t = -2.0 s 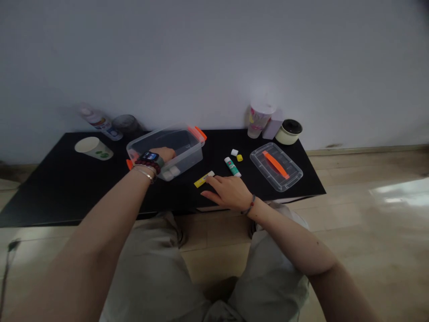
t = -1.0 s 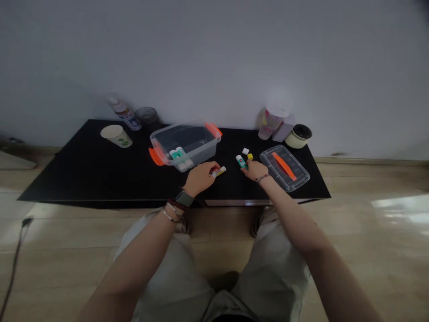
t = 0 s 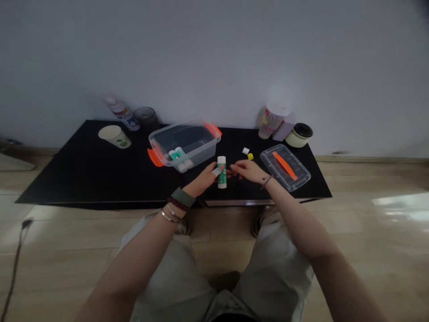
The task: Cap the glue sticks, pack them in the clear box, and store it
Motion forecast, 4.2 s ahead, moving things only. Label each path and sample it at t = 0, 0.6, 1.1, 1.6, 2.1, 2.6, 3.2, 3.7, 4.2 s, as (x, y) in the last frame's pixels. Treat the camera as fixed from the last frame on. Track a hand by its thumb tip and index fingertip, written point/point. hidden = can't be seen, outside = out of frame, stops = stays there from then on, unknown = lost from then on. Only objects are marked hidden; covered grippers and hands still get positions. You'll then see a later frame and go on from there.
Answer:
green and white glue stick: (222, 173) (212, 169) (208, 169) (211, 170) (214, 172) (219, 174) (225, 179) (229, 176) (232, 180)
white glue cap: (246, 150) (246, 150) (246, 150) (246, 150) (235, 162) (232, 167) (233, 173) (234, 170) hidden
left hand: (227, 164)/(225, 169) (228, 175)/(219, 171) (225, 175)/(216, 171) unknown
right hand: (230, 168)/(233, 173) (242, 154)/(240, 148) (245, 155)/(245, 148) (245, 159)/(242, 154) (234, 166)/(232, 160) (229, 172)/(227, 160) (229, 165)/(235, 170) (234, 160)/(236, 168) (235, 165)/(234, 173)

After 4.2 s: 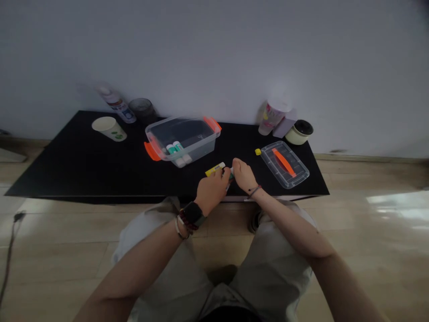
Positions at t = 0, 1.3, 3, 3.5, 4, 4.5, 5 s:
green and white glue stick: (231, 175) (225, 178) hidden (192, 152) (191, 150) (188, 147) (188, 147)
yellow glue stick: (214, 169) (214, 169) (214, 169) (214, 169) (214, 169) (223, 166) (222, 166)
right hand: (235, 160)/(234, 168) (227, 167)/(231, 173) (225, 167)/(227, 155) (221, 172)/(223, 159) (220, 171)/(222, 159) (248, 149)/(249, 147) (260, 154)/(257, 147)

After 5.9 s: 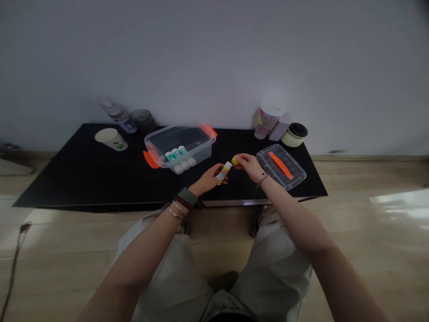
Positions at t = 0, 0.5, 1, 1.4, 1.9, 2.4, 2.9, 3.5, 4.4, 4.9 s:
yellow glue stick: (224, 172) (222, 175) (225, 178) (225, 176) (225, 175) (222, 172) (227, 169) (238, 146) (225, 163) (221, 167)
yellow glue cap: (235, 161) (228, 167) (232, 171) (230, 172) (230, 169) (225, 168) (233, 165) (248, 146) (222, 160) (220, 163)
clear box with orange latches: (180, 148) (180, 148) (180, 148) (180, 148) (180, 148) (180, 148) (180, 148) (194, 151) (218, 160) (219, 160)
left hand: (230, 172)/(227, 170) (227, 166)/(228, 174) (232, 174)/(233, 183) (232, 177)/(229, 181) (233, 171)/(231, 180) (227, 174)/(225, 176) (203, 159)/(201, 149) (187, 167)/(194, 161) (205, 181)/(217, 177) (206, 181)/(218, 178)
right hand: (233, 157)/(234, 159) (229, 164)/(231, 164) (232, 165)/(238, 173) (231, 164)/(234, 175) (232, 156)/(225, 160) (229, 157)/(224, 156) (233, 158)/(236, 163) (244, 147)/(244, 140) (229, 165)/(228, 160) (224, 170)/(228, 173)

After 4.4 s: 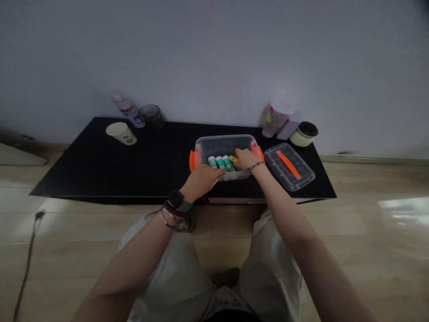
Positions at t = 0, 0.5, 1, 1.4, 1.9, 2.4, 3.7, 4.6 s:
yellow glue stick: (234, 160) (231, 164) (231, 164) (249, 160) stops
yellow glue cap: (231, 157) (229, 160) (229, 160) (240, 161) (240, 161) (240, 161) hidden hidden
clear lid with orange handle: (289, 166) (289, 166) (289, 166) (289, 166) (287, 166) hidden (230, 154) (230, 153)
left hand: (213, 177)/(224, 174) (214, 177)/(225, 175) (216, 178)/(224, 174) (219, 170)/(220, 161) (196, 159)/(193, 153) (196, 158)/(195, 153) (194, 146)/(200, 153) (214, 147)/(211, 132)
right hand: (236, 163)/(235, 157) (231, 168)/(235, 171) (227, 151)/(229, 145) (271, 142)/(273, 140) (287, 166)/(291, 162) unknown

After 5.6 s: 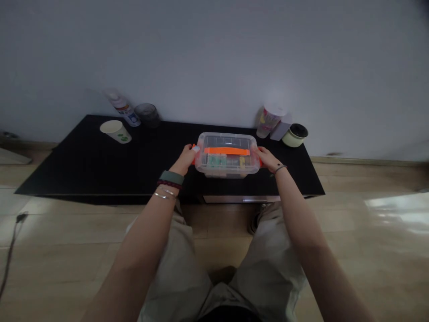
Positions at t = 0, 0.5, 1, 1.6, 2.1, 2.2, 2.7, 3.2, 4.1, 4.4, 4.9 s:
white drawer: (248, 199) (248, 199) (248, 199) (248, 199) (248, 199) (248, 199) (248, 199) (253, 205) (260, 214) (258, 216) (252, 217)
right hand: (251, 146)/(252, 150) (251, 147)/(253, 144) (252, 147)/(253, 145) (253, 147)/(254, 145) (254, 146)/(255, 142) (256, 145)/(257, 139) (223, 210)/(224, 211) unknown

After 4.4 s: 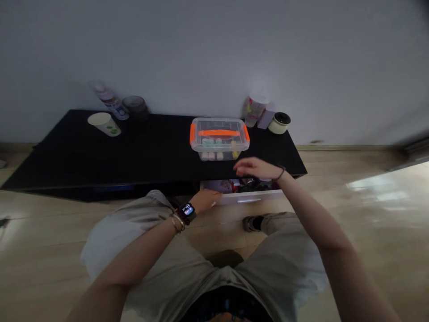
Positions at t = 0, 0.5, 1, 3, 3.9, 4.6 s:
clear box with orange latches: (219, 141) (219, 141) (220, 141) hidden (227, 196) hidden
clear lid with orange handle: (219, 133) (218, 133) (220, 137) hidden (227, 191) hidden
white drawer: (248, 193) (242, 195) (241, 200) (251, 212) (248, 199) (246, 185)
left hand: (214, 202)/(223, 196) (216, 205)/(223, 204) (218, 216)/(222, 217) (216, 242)/(224, 239) (217, 211)/(223, 189) (214, 187)/(216, 172)
right hand: (236, 171)/(233, 172) (223, 134)/(218, 129) (223, 142)/(221, 133) unknown

